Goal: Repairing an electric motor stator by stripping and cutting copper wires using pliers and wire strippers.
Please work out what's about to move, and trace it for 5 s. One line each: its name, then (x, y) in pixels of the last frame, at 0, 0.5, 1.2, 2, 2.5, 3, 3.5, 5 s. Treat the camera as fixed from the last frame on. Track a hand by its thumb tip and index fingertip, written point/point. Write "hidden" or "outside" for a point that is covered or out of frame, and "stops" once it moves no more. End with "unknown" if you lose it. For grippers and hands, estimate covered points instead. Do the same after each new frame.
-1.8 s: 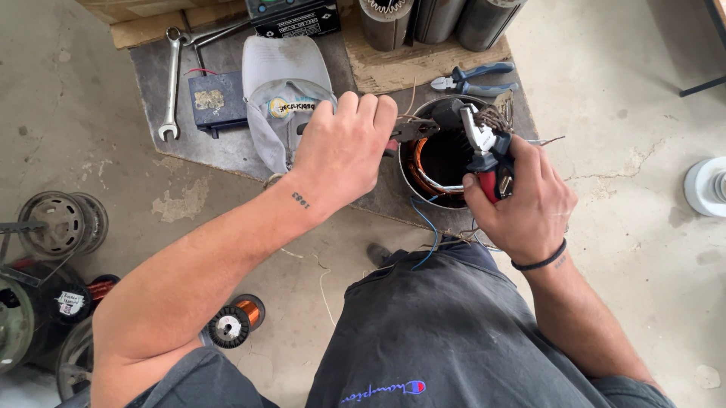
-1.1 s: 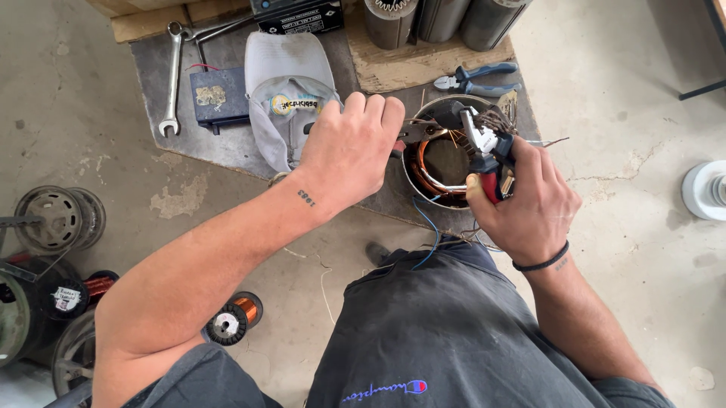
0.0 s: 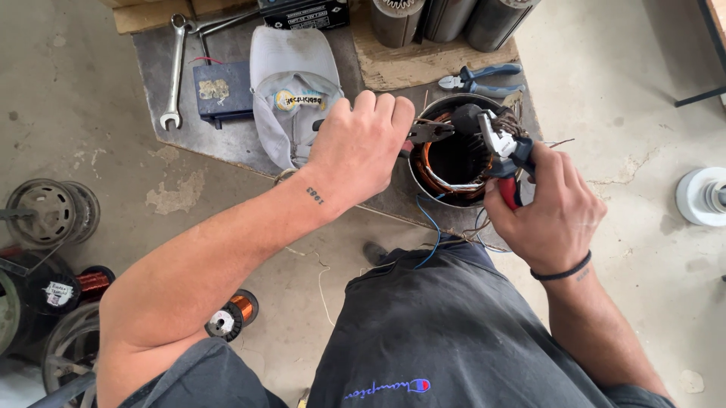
dark metal pliers with red and black handles: (410, 136) (412, 143) (416, 142) (436, 133) stops
red and blue pliers with black carbon electrode and wrapped cable: (508, 153) (535, 171) (658, 298) (511, 222) (495, 209) (499, 215) (498, 209) (499, 203)
left hand: (389, 136)/(391, 109) (407, 144)/(396, 116) (398, 155)/(397, 135) (422, 118)/(433, 103) (413, 108)/(431, 99) (412, 110)/(430, 102) (415, 116)/(426, 106) (407, 112)/(430, 104)
right hand: (496, 183)/(529, 152) (514, 209)/(546, 170) (614, 326)/(627, 269) (486, 233)/(532, 219) (473, 221)/(515, 208) (476, 226)/(518, 213) (487, 229)/(520, 209) (488, 221)/(522, 203)

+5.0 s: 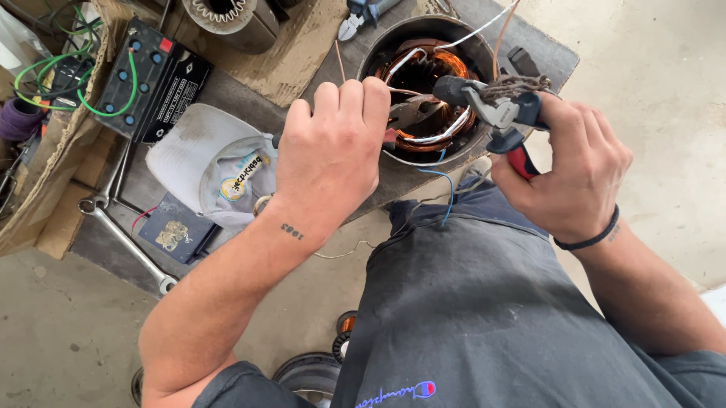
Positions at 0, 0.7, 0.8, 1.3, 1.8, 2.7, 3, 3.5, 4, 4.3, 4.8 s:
dark metal pliers with red and black handles: (389, 118) (388, 118) (388, 118) (387, 118) (387, 118) (385, 117) (385, 116) (382, 113) (354, 111) (314, 122) (337, 258)
red and blue pliers with black carbon electrode and wrapped cable: (508, 120) (508, 120) (508, 118) (509, 119) (510, 119) (508, 118) (509, 118) (509, 117) (566, 121) (613, 135) (637, 180)
left hand: (347, 121)/(361, 94) (345, 121)/(359, 94) (347, 121)/(359, 94) (354, 118)/(356, 94) (350, 120)/(357, 95) (346, 119)/(355, 90) (351, 119)/(355, 90) (349, 121)/(351, 88) (350, 157)/(328, 60) (311, 174)/(296, 85) (372, 270)/(360, 213)
right hand: (511, 144)/(534, 103) (508, 144)/(534, 102) (509, 144)/(534, 101) (509, 144)/(534, 102) (508, 143)/(535, 102) (508, 143)/(533, 101) (507, 143)/(535, 100) (504, 142)/(535, 100) (537, 156)/(580, 105) (568, 171)/(620, 117) (595, 213)/(627, 149)

